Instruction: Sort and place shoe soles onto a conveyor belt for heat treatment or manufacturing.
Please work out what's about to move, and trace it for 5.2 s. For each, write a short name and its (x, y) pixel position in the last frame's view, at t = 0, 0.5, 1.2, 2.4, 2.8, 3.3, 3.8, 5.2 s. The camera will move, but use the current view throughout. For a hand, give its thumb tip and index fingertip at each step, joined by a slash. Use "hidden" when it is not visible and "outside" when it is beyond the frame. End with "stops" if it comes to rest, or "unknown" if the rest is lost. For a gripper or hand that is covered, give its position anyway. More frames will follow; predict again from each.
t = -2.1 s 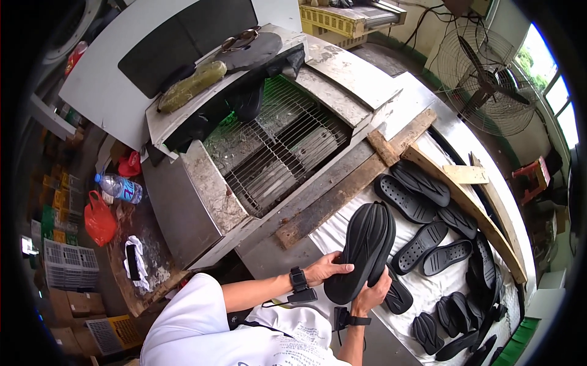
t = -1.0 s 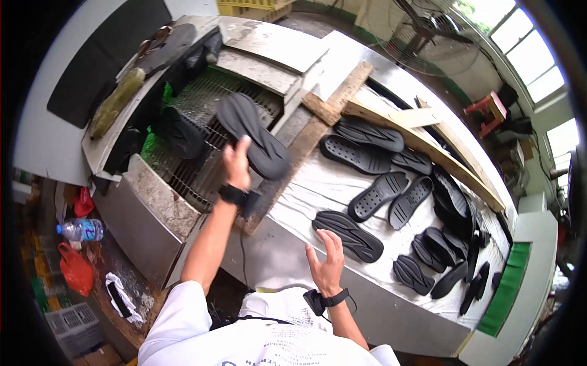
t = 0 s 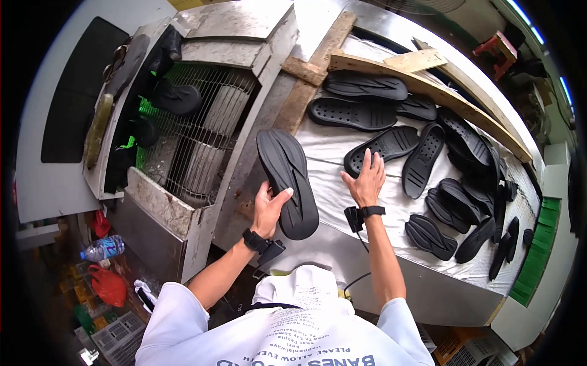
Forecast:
black shoe sole: (287, 183) (181, 163) (131, 141) (131, 141) (131, 141) hidden hidden hidden
black shoe sole: (382, 149) (386, 154) (252, 155) (153, 109) (153, 109) (153, 109) hidden hidden
black shoe sole: (352, 113) (352, 113) (352, 113) (354, 163) (242, 174) (177, 137) stops
black shoe sole: (365, 86) (365, 86) (365, 86) (365, 86) (365, 86) (365, 86) (374, 102) (152, 162)
black shoe sole: (415, 107) (415, 107) (415, 107) (415, 107) (415, 107) (415, 107) (415, 107) (332, 118)
left hand: (290, 191)/(285, 180) (192, 159)/(194, 155) (262, 166)/(262, 156) (340, 186)/(343, 178) (249, 216)/(262, 205) (267, 221)/(272, 221) (348, 149)/(349, 151) (193, 173)/(179, 174)
right hand: (343, 175)/(368, 152) (380, 176)/(392, 161) (302, 225)/(310, 206) (353, 222)/(357, 215) (267, 205)/(277, 186) (229, 162)/(242, 143) (387, 121)/(407, 113) (352, 162)/(369, 127)

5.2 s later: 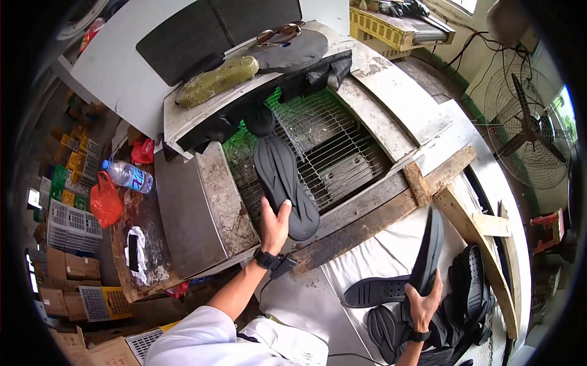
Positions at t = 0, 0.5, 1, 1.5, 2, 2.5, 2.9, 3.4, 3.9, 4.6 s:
black shoe sole: (285, 188) (319, 202) (319, 202) (319, 202) (319, 202) hidden hidden hidden hidden hidden
black shoe sole: (427, 252) (323, 138) (297, 126) (297, 126) (297, 126) hidden hidden hidden hidden hidden
black shoe sole: (376, 291) (376, 291) (390, 271) (365, 311) (288, 171) (267, 135) (267, 135) (267, 135) (267, 135) hidden
black shoe sole: (383, 331) (383, 331) (383, 331) (383, 331) (383, 331) (383, 313) (375, 298) (372, 302) (279, 188) (261, 165)
black shoe sole: (431, 307) (431, 307) (431, 307) (431, 307) (431, 307) (431, 307) (431, 307) (420, 287) (381, 295) (320, 148)
black shoe sole: (416, 311) (416, 311) (416, 311) (416, 311) (416, 311) (416, 311) (416, 311) (416, 311) (416, 311) (406, 269)
left hand: (287, 204)/(272, 191) (313, 255)/(316, 241) (384, 275)/(390, 251) (360, 309)/(371, 314) (289, 284)/(294, 271) (346, 310)/(348, 304) (355, 300)/(352, 298) (346, 311)/(342, 298) (284, 207)/(287, 207) (320, 282)/(322, 276)
right hand: (411, 288)/(439, 270) (326, 178)/(353, 161) (372, 342)/(380, 341) (379, 325)/(365, 313) (300, 189)/(316, 177) (387, 322)/(400, 324) (368, 316)/(376, 312) (410, 294)/(411, 299) (389, 318)/(386, 318) (391, 251)/(414, 254)

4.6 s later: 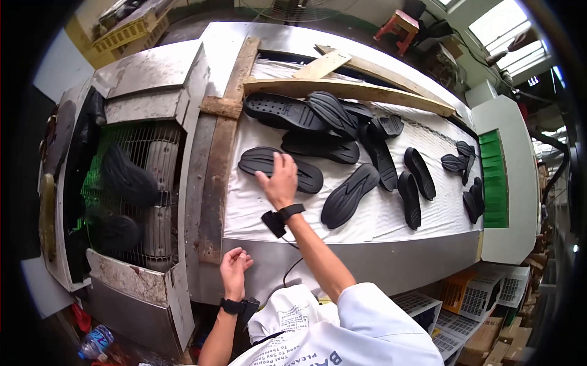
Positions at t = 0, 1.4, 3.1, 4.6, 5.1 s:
black shoe sole: (280, 170) (224, 213) (100, 204) hidden hidden
black shoe sole: (320, 146) (304, 162) (116, 173) hidden hidden
black shoe sole: (332, 113) (332, 113) (322, 97) (102, 197) (102, 197)
black shoe sole: (283, 112) (283, 112) (283, 112) (328, 147) (166, 175)
left hand: (242, 254)/(241, 248) (230, 223)/(227, 218) (307, 207)/(305, 199) (216, 213)/(178, 192) (162, 182)/(169, 184)
right hand: (258, 173)/(276, 153) (328, 182)/(334, 155) (329, 133)/(340, 112) (356, 137)/(364, 133) (312, 164)/(319, 147)

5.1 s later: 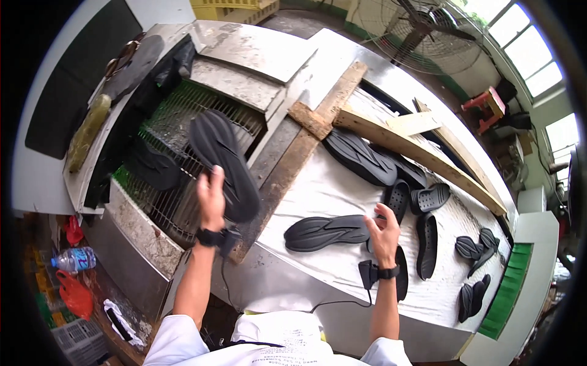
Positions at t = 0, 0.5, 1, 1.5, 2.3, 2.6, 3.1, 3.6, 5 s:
black shoe sole: (327, 232) (327, 232) (327, 232) (327, 232) (303, 235) (306, 272) (255, 284) (151, 203) hidden
black shoe sole: (225, 165) (179, 134) (179, 134) (179, 134) (179, 134) hidden hidden hidden hidden
black shoe sole: (360, 156) (353, 155) (278, 216) (141, 158) (141, 158) (141, 158) (141, 158) hidden hidden
black shoe sole: hidden hidden (348, 157) (348, 157) (331, 154) (206, 128) (146, 140) (146, 140) hidden
black shoe sole: (401, 273) (401, 273) (401, 273) (401, 273) (401, 273) (401, 273) (401, 273) (401, 273) (360, 287)
black shoe sole: (427, 245) (427, 245) (427, 245) (427, 245) (427, 245) (427, 245) (427, 245) (427, 245) (390, 242)
left hand: (218, 169)/(223, 173) (262, 204)/(256, 190) (281, 236)/(270, 220) (184, 204)/(167, 193) (314, 245)/(321, 218) (320, 284)/(326, 251) (282, 289)/(286, 255) (218, 299)/(211, 288) (313, 281)/(327, 265)
right hand: (367, 218)/(380, 204) (366, 187)/(379, 157) (306, 266)/(327, 233) (357, 184)/(369, 161) (349, 192)/(365, 159) (239, 156)/(248, 118) (296, 255)/(303, 235) (195, 182)/(207, 183) (388, 253)/(384, 258)

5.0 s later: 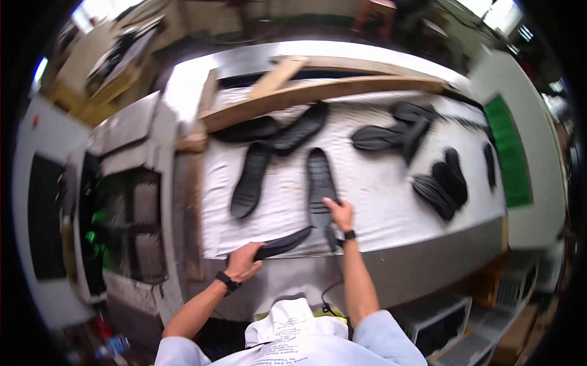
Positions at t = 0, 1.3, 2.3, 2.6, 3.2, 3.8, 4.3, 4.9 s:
black shoe sole: (249, 179) (249, 179) (216, 172) (198, 276) (120, 229) stops
black shoe sole: (299, 129) (299, 129) (299, 129) (299, 129) (299, 129) (282, 130) (182, 201) (103, 197)
black shoe sole: (275, 245) (78, 245) (78, 245) (78, 245) hidden hidden hidden hidden
black shoe sole: (320, 188) (155, 203) (122, 208) (122, 208) hidden hidden hidden hidden
left hand: (263, 261)/(267, 241) (139, 218)/(132, 213) (227, 201)/(223, 190) (184, 259)/(184, 249) (196, 278)/(194, 272) (290, 165)/(275, 141) (231, 242)/(236, 229) (181, 223)/(179, 219)
right hand: (332, 199)/(335, 206) (252, 243)/(253, 245) (276, 231)/(280, 226) (238, 265)/(240, 241) (163, 229)/(166, 215) (334, 228)/(337, 226) (232, 210)/(236, 206) (256, 250)/(261, 249)

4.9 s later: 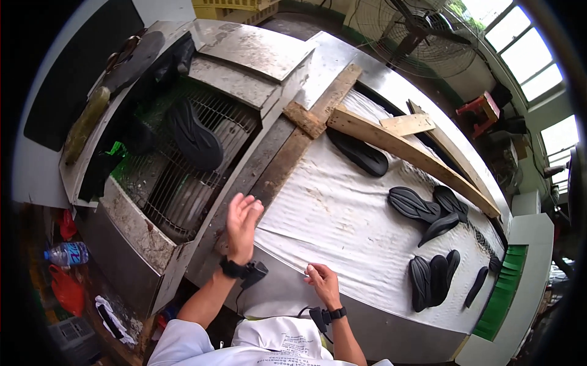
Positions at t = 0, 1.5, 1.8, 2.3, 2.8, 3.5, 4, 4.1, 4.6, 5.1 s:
black shoe sole: (358, 152) (354, 154) (328, 234) (254, 220) (160, 158) (160, 158) (160, 158) (160, 158) hidden hidden
black shoe sole: (419, 284) (419, 284) (419, 284) (419, 284) (419, 284) (390, 285) (225, 220) (154, 189) (141, 186) hidden
black shoe sole: (437, 279) (437, 279) (437, 279) (437, 279) (437, 279) (437, 279) (375, 299) (348, 299) (278, 302) (195, 140)
black shoe sole: (451, 267) (451, 267) (451, 267) (451, 267) (451, 267) (451, 267) (451, 267) (451, 267) (451, 267) (427, 266)
left hand: (257, 203)/(249, 193) (363, 174)/(381, 164) (322, 267)/(360, 256) (264, 304)/(257, 283) (261, 298)/(263, 287) (375, 290)/(369, 282) (210, 211)/(208, 205) (152, 179)/(148, 182) (276, 290)/(272, 263) (213, 166)/(205, 150)
right hand: (309, 266)/(308, 265) (338, 281)/(337, 279) (353, 273)/(344, 271) (288, 246)/(284, 224) (265, 232)/(279, 219) (403, 292)/(428, 280) (374, 298)/(382, 290) (356, 296)/(365, 286) (326, 287)/(335, 265) (403, 287)/(417, 287)

